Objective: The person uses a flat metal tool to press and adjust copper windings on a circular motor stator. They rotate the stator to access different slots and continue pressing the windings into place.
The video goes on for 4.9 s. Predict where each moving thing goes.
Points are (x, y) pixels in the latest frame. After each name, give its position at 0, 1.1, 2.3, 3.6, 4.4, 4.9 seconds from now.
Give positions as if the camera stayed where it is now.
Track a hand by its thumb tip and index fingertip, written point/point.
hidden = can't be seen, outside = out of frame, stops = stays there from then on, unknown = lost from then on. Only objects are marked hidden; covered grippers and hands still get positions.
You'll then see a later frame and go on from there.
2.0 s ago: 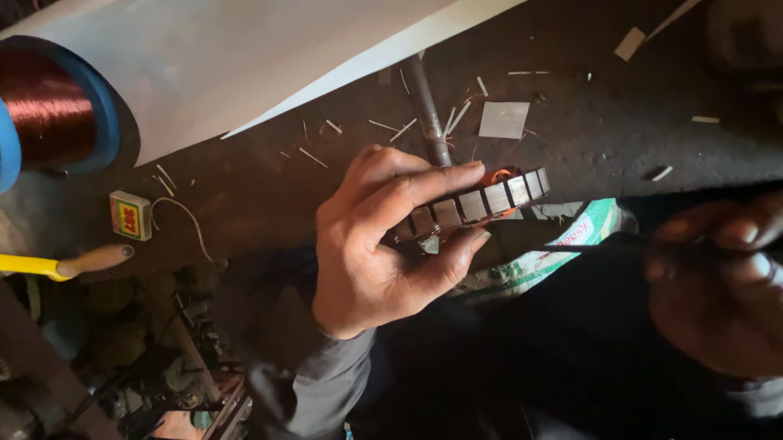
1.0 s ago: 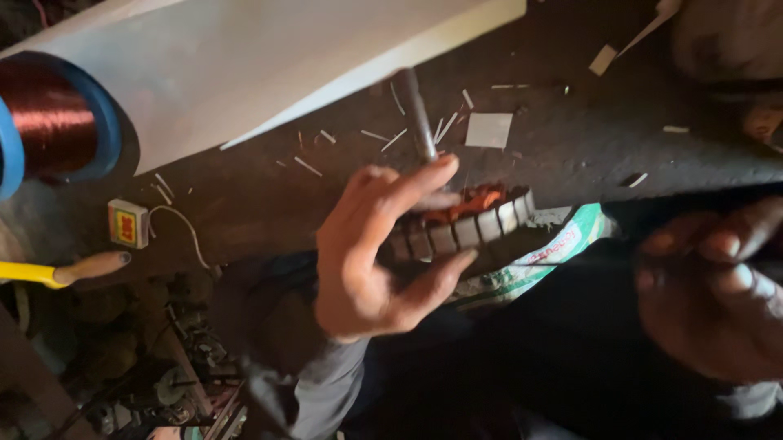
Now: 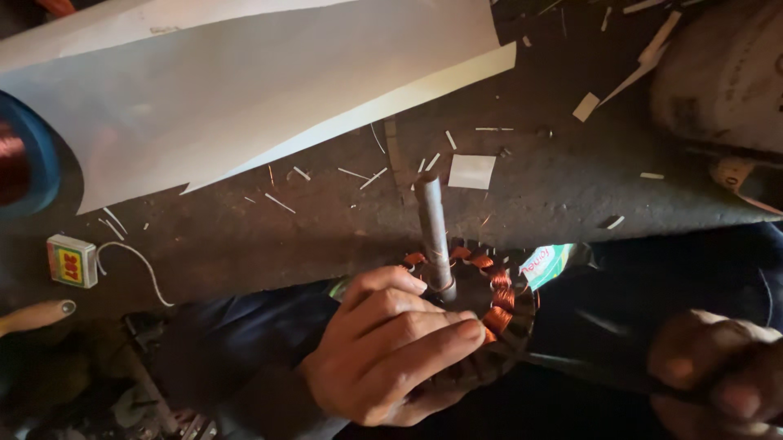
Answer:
copper-wound motor stator with shaft: (455, 315) (441, 287) (466, 247) (459, 248) (454, 250) (463, 256)
large metal scissors: (685, 394) (782, 352) (667, 294) (642, 272) (653, 292) (645, 367)
left hand: (471, 373)/(470, 327) (460, 303)/(428, 235) (500, 255)/(464, 218) (484, 259)/(451, 220) (479, 263)/(447, 225) (473, 267)/(447, 235)
right hand: (754, 407)/(753, 385) outside (663, 288)/(696, 249) (632, 263)/(661, 230) (631, 275)/(662, 252) (598, 333)/(634, 334)

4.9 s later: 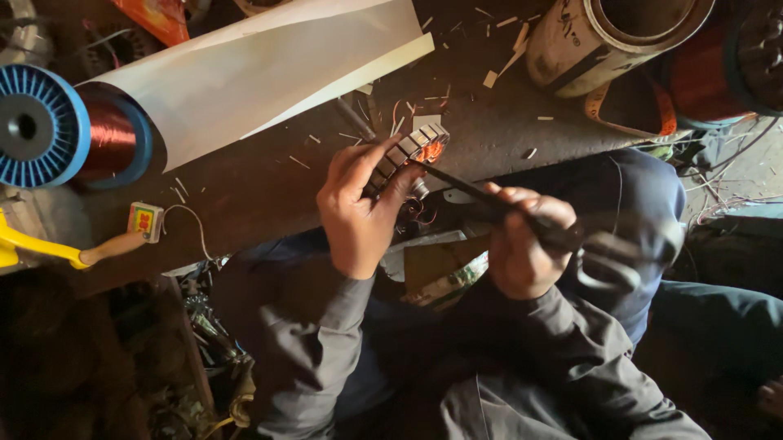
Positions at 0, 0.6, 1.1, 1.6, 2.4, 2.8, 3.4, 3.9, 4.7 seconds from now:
copper-wound motor stator with shaft: (406, 156) (390, 172) (395, 173) (390, 168) (404, 201) (420, 363) outside outside outside
large metal scissors: (551, 230) (481, 292) (464, 287) (499, 279) (594, 266) (629, 320) (667, 410) (695, 378) (716, 416)
left hand: (416, 169)/(392, 137) (392, 196)/(375, 153) (398, 204)/(377, 151) (413, 202)/(362, 137) (422, 227)/(379, 181) (430, 388)/(335, 288) (400, 396)/(416, 373) (479, 431)/(495, 400) outside
right hand: (517, 219)/(535, 207) (452, 262)/(463, 273) (441, 261)/(452, 265) (481, 272)/(492, 264) (605, 283)/(622, 264) (638, 328)/(660, 330) (711, 419)/(721, 405) (734, 395)/(726, 382) outside/(770, 420)

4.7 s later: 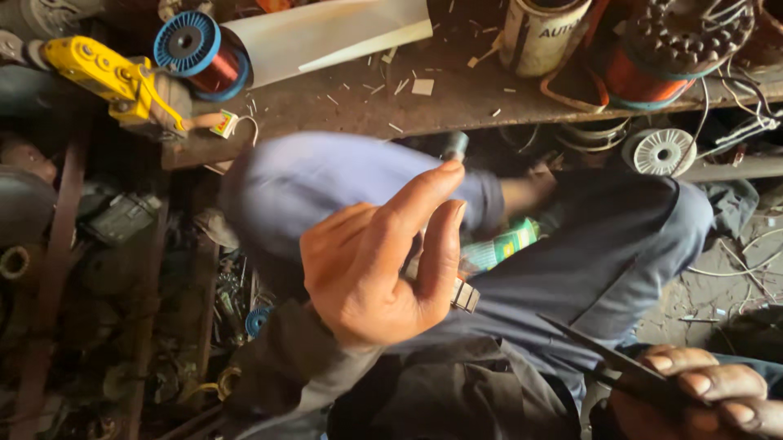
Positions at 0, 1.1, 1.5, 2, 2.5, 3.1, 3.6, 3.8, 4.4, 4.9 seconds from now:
copper-wound motor stator with shaft: (458, 291) (377, 159) (540, 183) (537, 184) (482, 182) (452, 137) (425, 120) stops
large metal scissors: (667, 391) (544, 184) (582, 185) (627, 183) (573, 170) (628, 172) (587, 199) (575, 191) (573, 192) (575, 199)
left hand: (449, 208)/(443, 175) (293, 64)/outside (560, 92)/(508, 8) (549, 226)/(537, 122) (519, 187)/(482, 151) (475, 155)/(430, 122) (444, 138)/(394, 110) (437, 144)/(392, 109) (439, 151)/(391, 119) (436, 144)/(384, 121)
right hand: (735, 420)/(719, 397) (587, 178)/(576, 138) (586, 188)/(571, 152) (630, 181)/(614, 154) (572, 157)/(547, 138) (678, 175)/(657, 146) (587, 200)/(578, 183) (570, 194)/(562, 177) (567, 194)/(559, 176) (568, 202)/(555, 192)

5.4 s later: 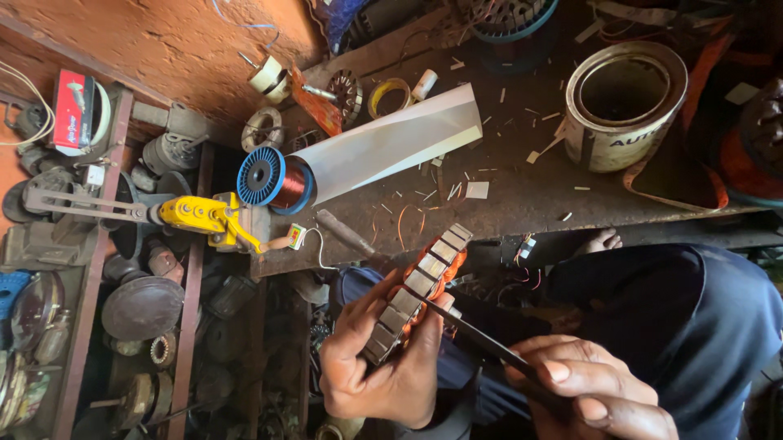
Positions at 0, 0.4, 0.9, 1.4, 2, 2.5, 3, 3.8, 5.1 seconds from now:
copper-wound motor stator with shaft: (418, 291) (420, 304) (377, 310) (382, 305) (377, 302) (373, 287) (385, 274) (372, 299) (381, 321)
large metal scissors: (563, 391) (579, 396) (565, 356) (571, 360) (548, 358) (519, 368) (503, 370) (502, 384) (529, 410)
left hand: (436, 298)/(374, 299) (440, 323)/(387, 335) (394, 378)/(391, 366) (395, 379)/(395, 363) (386, 358)/(350, 361) (386, 286)/(334, 304) (391, 284)/(349, 283) (383, 306)/(347, 298) (397, 312)/(374, 312)
right hand: (546, 396)/(597, 396) (598, 422)/(586, 402) (570, 370)/(580, 366) (587, 378)/(580, 366) (598, 399)/(562, 399) (471, 373)/(465, 387) (469, 358)/(447, 383) (469, 374)/(450, 398) (505, 409)/(469, 417)

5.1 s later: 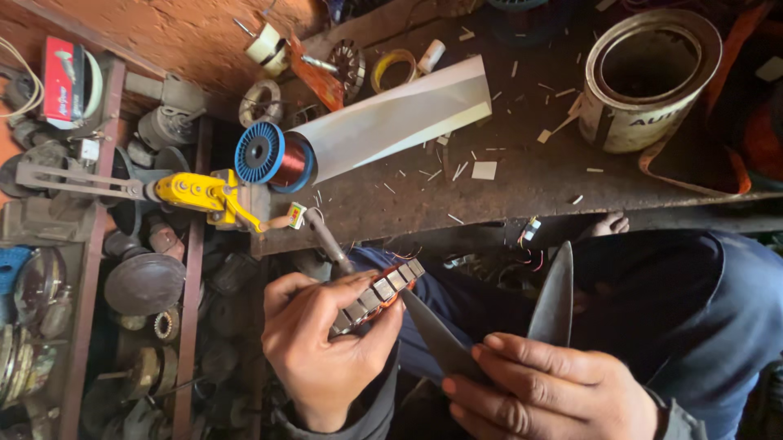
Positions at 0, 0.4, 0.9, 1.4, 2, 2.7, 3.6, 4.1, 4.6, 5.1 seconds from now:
copper-wound motor stator with shaft: (373, 297) (382, 310) (392, 319) (391, 337) (394, 339) (398, 353) (426, 340) (438, 326) (460, 325) (460, 309)
large metal scissors: (520, 391) (546, 393) (582, 381) (598, 387) (626, 374) (628, 384) (540, 279) (532, 268) (538, 265) (519, 258)
left hand: (390, 289)/(365, 288) (411, 311)/(395, 304) (414, 330)/(391, 312) (410, 361)/(386, 328) (413, 380)/(405, 371) (321, 353)/(322, 333) (431, 379)/(422, 386) (440, 390)/(424, 377) (474, 340)/(443, 307) (484, 323)/(442, 279)
right hand: (496, 389)/(459, 395) (520, 421)/(495, 403) (555, 422)/(529, 397) (575, 419)/(553, 408) (619, 412)/(605, 403) (643, 424)/(634, 428) (509, 263)/(494, 231) (501, 265)/(479, 234) (518, 264)/(485, 242) (512, 258)/(467, 253)

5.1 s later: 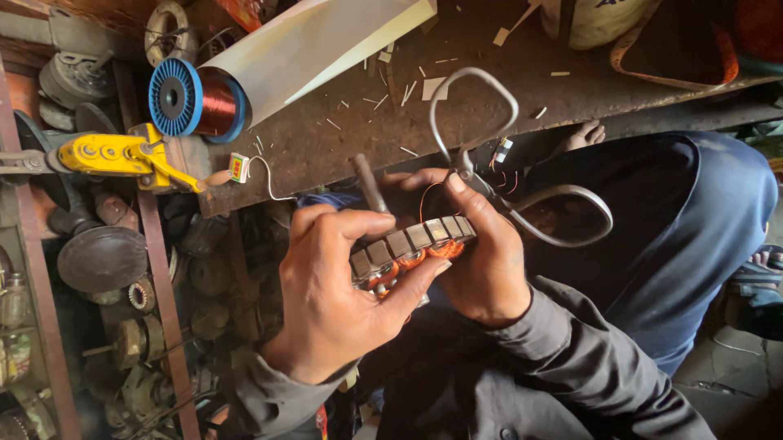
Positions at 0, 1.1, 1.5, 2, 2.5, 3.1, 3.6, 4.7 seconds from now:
copper-wound motor stator with shaft: (410, 251) (336, 266) (322, 243) (353, 249) (355, 251) (379, 255) (393, 255) (402, 260)
large metal scissors: (471, 181) (409, 187) (509, 245) (413, 337) (446, 323) (527, 269) (527, 276) (566, 282)
left hand: (438, 261)/(381, 221) (353, 265)/(304, 235) (321, 251)/(283, 227) (341, 261)/(323, 249) (367, 261)/(329, 252) (413, 271)/(378, 264) (420, 275)/(396, 274) (429, 292)/(403, 288)
right hand: (462, 181)/(412, 184) (384, 186)/(359, 183) (486, 234)/(480, 211) (384, 331)/(382, 318) (429, 341)/(429, 329) (518, 283)/(516, 268) (535, 285)/(531, 277) (568, 294)/(562, 274)

